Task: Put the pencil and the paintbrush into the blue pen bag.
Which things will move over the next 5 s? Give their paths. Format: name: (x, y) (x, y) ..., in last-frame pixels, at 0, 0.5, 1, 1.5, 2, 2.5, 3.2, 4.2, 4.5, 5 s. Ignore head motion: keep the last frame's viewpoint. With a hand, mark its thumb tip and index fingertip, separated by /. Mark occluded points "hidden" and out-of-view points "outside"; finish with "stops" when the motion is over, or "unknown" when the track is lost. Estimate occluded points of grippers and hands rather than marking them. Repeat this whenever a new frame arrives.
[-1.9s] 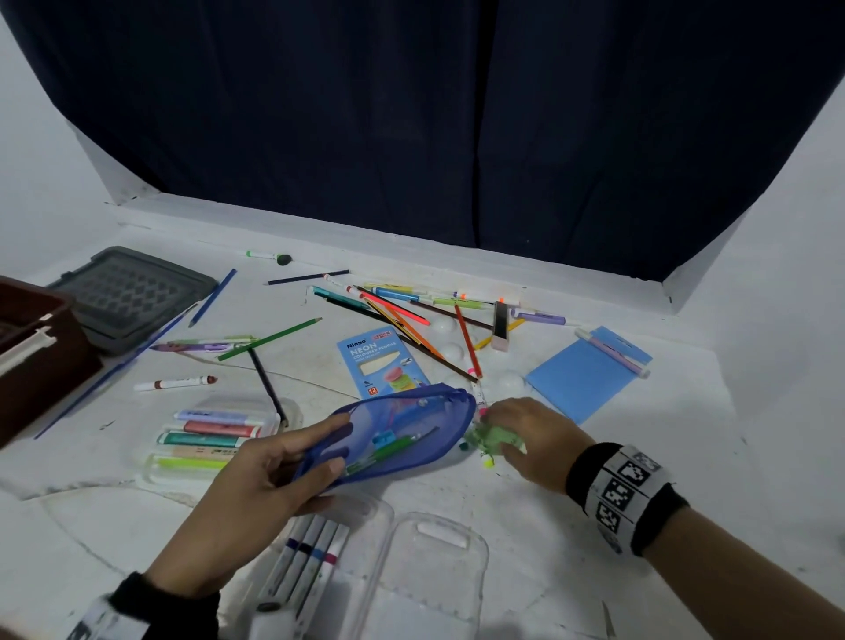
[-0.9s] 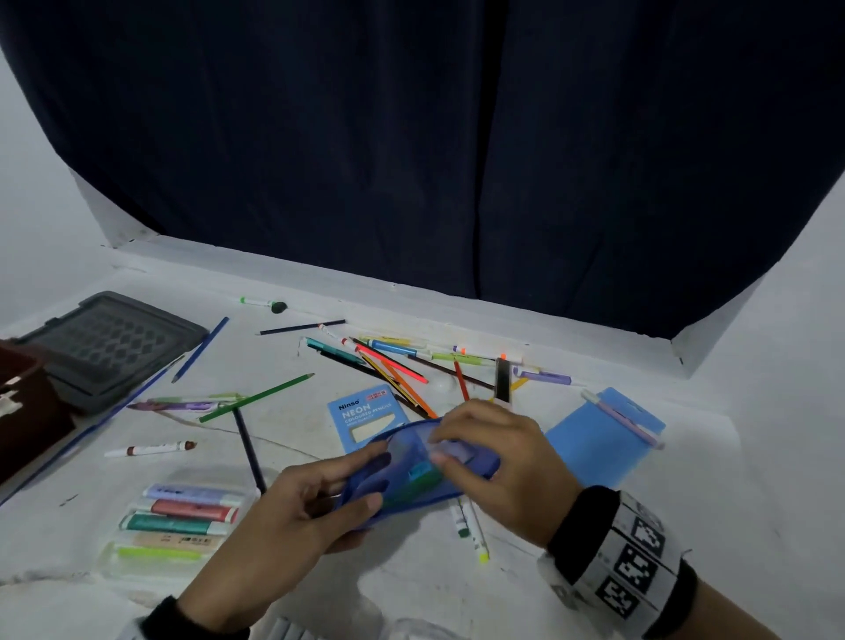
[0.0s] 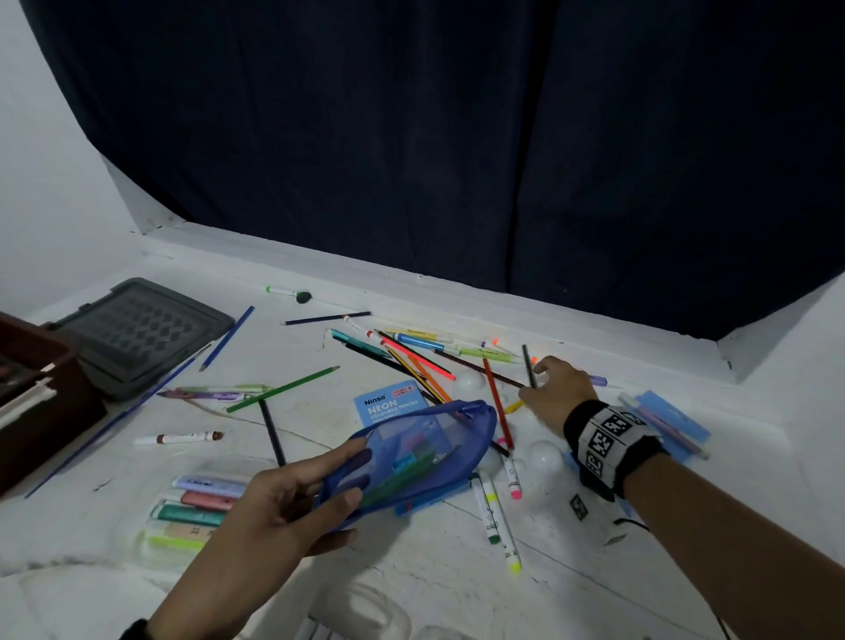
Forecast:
blue mesh pen bag: (412, 458) (351, 513) (208, 513) (166, 436) (152, 419) (129, 415) (76, 411) (167, 372) (190, 369) (236, 370)
yellow and black pencil: (412, 372) (412, 372) (412, 372) (425, 368) (428, 373) (224, 424) (148, 440) (219, 400) (242, 399) (280, 397)
bunch of pastel pens: (211, 393) (211, 393) (211, 393) (211, 393) (211, 393) (211, 393) (205, 387) (220, 328) (219, 393) (252, 390)
left hand: (358, 500)/(373, 450) (305, 571)/(329, 496) (137, 578)/(172, 504) (83, 474)/(116, 422) (86, 441)/(122, 395) (81, 437)/(116, 395) (9, 454)/(39, 408) (113, 393)/(137, 361) (155, 393)/(184, 354) (177, 392)/(206, 355)
right hand: (522, 390)/(533, 375) (424, 503)/(377, 494) (295, 430)/(273, 433) (410, 381)/(416, 383) (396, 373)/(401, 375) (197, 380)/(184, 382) (222, 378)/(224, 375) (240, 319)/(222, 321) (242, 392)/(215, 384) (355, 317)/(345, 319)

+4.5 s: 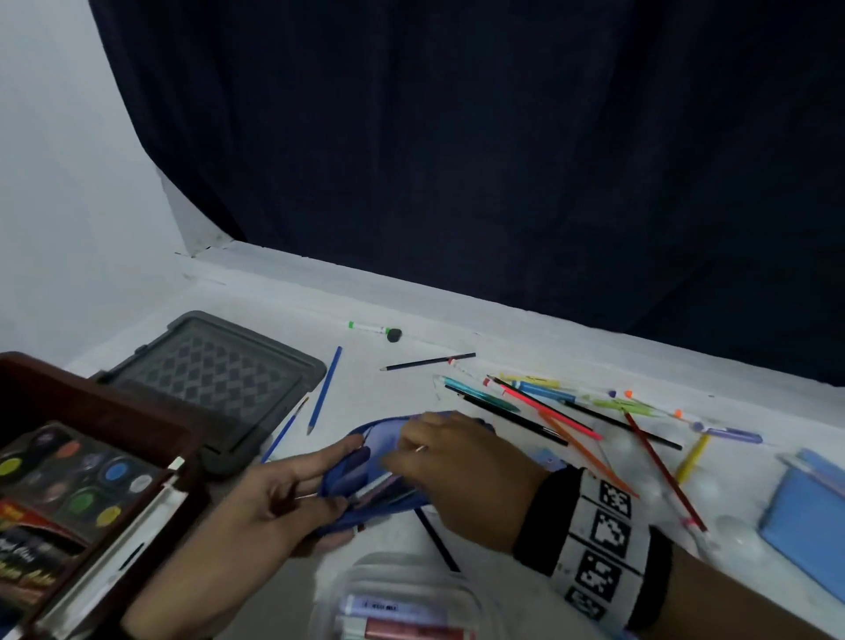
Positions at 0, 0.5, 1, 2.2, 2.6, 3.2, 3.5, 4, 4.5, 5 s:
blue mesh pen bag: (380, 468) (423, 461) (423, 460) (374, 407) (360, 397) (354, 402) (362, 406) (412, 504) outside outside
yellow and black pencil: (373, 473) (415, 467) (422, 465) (378, 417) (366, 407) (359, 410) (369, 412) (427, 494) hidden hidden
bunch of pastel pens: (383, 483) (429, 480) (431, 478) (392, 421) (380, 410) (372, 419) (384, 421) (442, 522) outside outside
teal pen: (479, 395) (479, 395) (476, 393) (360, 433) (354, 419) (343, 428) (353, 429) (402, 523) outside outside
small dark sharpener: (393, 335) (393, 335) (393, 335) (393, 335) (392, 335) (410, 342) (423, 346) (458, 462) (583, 633) outside
left hand: (343, 503)/(369, 447) (356, 495)/(383, 442) (364, 494)/(387, 436) (332, 445)/(340, 397) (325, 435)/(329, 391) (316, 448)/(324, 395) (316, 450)/(326, 397) (342, 546)/(370, 469) outside/(511, 636) outside
right hand: (429, 488)/(391, 477) (506, 374)/(497, 377) (493, 406)/(500, 395) (408, 321)/(404, 326) (404, 341)/(399, 344) (416, 352)/(409, 358) (424, 351)/(418, 342) (464, 477)/(463, 469) outside outside

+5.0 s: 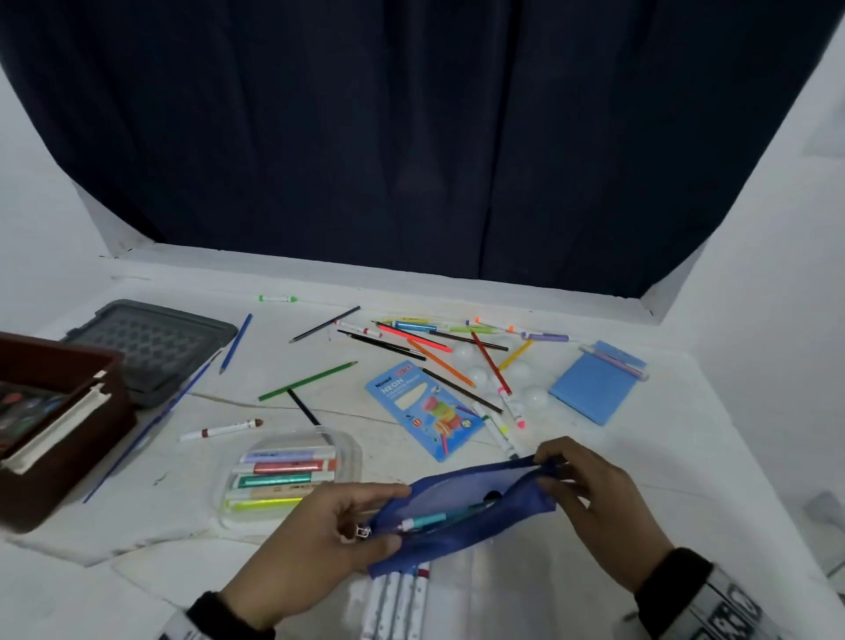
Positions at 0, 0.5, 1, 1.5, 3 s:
blue mesh pen bag: (459, 512) (473, 524) (442, 543) (487, 496) (440, 534)
bunch of pastel pens: (414, 485) (472, 531) hidden hidden hidden
left hand: (397, 543)/(415, 493) (391, 569)/(406, 538) (390, 560)/(390, 548) (380, 563)/(389, 571) (366, 556)/(378, 538)
right hand: (546, 482)/(532, 468) (557, 509)/(550, 499) (436, 538)/(426, 528) (355, 548)/(373, 537) (492, 529)/(486, 492)

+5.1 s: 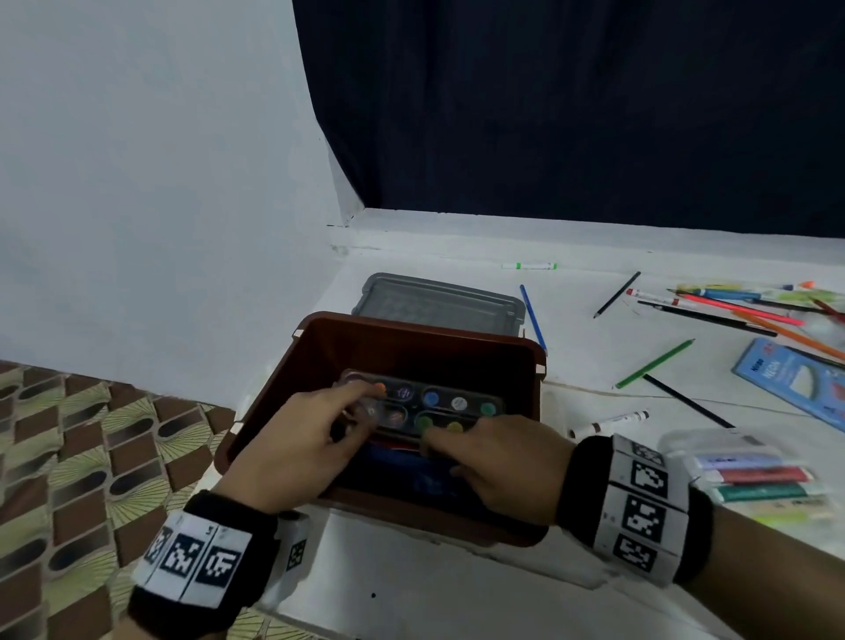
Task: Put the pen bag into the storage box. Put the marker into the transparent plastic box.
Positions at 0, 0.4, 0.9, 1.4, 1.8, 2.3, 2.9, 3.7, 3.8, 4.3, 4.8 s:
blue mesh pen bag: (403, 472) (408, 466) (460, 474) (460, 474) (460, 474) (460, 474) hidden hidden hidden hidden hidden
white marker with brown tip: (610, 424) (610, 424) (610, 424) (610, 424) (609, 422) (765, 385) outside outside outside outside outside
left hand: (377, 419)/(395, 396) (391, 409)/(401, 434) (522, 410)/(531, 406) (708, 482)/(667, 435) (592, 438)/(600, 415) (787, 403)/(800, 379) outside outside outside outside outside
right hand: (449, 467)/(427, 449) (451, 457)/(427, 430) (614, 447)/(595, 436) outside outside outside outside outside outside outside outside

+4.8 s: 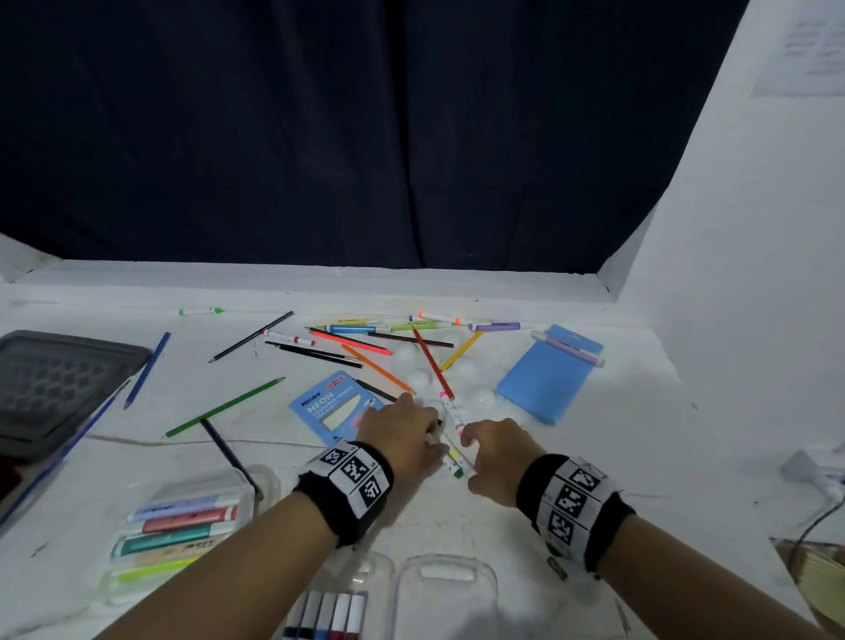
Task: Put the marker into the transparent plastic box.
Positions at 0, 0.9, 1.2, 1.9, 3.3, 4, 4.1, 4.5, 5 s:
white marker with dark green tip: (448, 461) (419, 486) (371, 637) outside (373, 596) stops
white marker with yellow tip: (461, 457) (492, 541) (435, 634) outside (404, 583) stops
white marker with pink tip: (453, 412) (453, 412) (453, 412) (453, 412) (453, 405) (525, 393) (541, 394) (556, 414) (533, 396)
white marker with orange tip: (441, 318) (441, 318) (441, 318) (441, 318) (441, 318) (447, 321) (456, 322) (452, 326) (443, 276)
left hand: (447, 446)/(428, 435) (425, 478)/(443, 435) (381, 637)/(389, 593) outside/(380, 589) (380, 633)/(370, 536) (445, 335)/(448, 324) (454, 326)/(457, 314) (451, 323)/(449, 323) (441, 274)/(447, 256)
right hand: (474, 482)/(464, 447) (492, 543)/(487, 494) outside/(428, 578) outside/(404, 612) (443, 429)/(458, 403) (518, 413)/(524, 348) (537, 407)/(545, 342) (549, 424)/(562, 356) (533, 395)/(536, 333)

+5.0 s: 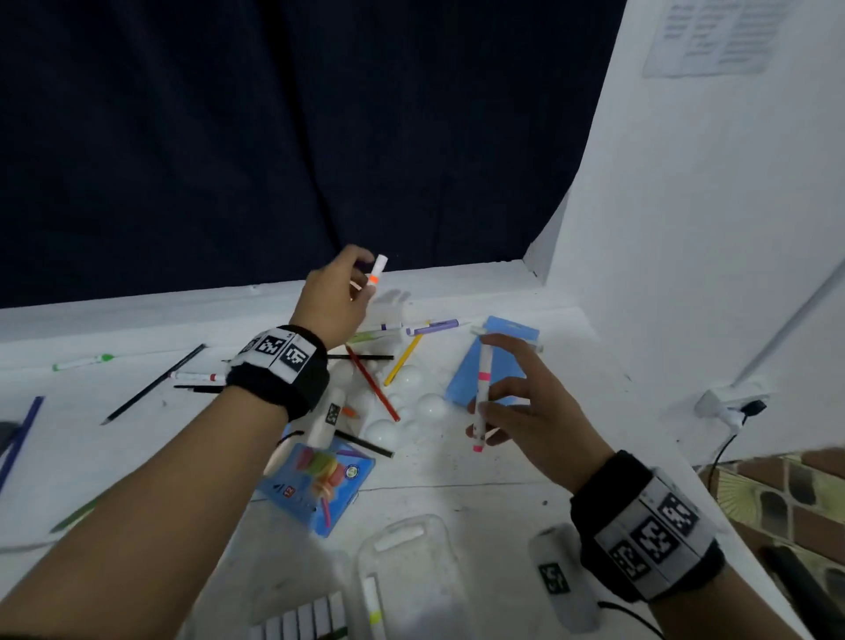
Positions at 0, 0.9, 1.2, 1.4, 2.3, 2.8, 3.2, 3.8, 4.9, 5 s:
white marker with pink tip: (482, 397) (408, 638) outside outside outside (405, 595) stops
white marker with orange tip: (371, 282) outside outside outside outside (390, 601) stops
white marker with purple tip: (375, 329) (375, 329) (375, 329) (375, 329) (375, 329) (375, 329) (375, 329) (365, 330) (343, 361) (333, 390)
left hand: (369, 285)/(372, 264) outside/(372, 597) outside/(388, 574) outside/(391, 563) outside/(399, 580) (356, 522)/(362, 525) (340, 390)/(340, 394) (336, 396)/(342, 402) (283, 415)/(282, 403) (248, 414)/(249, 399)
right hand: (483, 405)/(478, 340) outside/(384, 575) outside/(386, 573) outside/(391, 560) outside/(391, 573) (403, 382)/(403, 380) (399, 338)/(393, 325) (381, 344)/(380, 334) (357, 360)/(357, 354) (338, 377)/(341, 361)

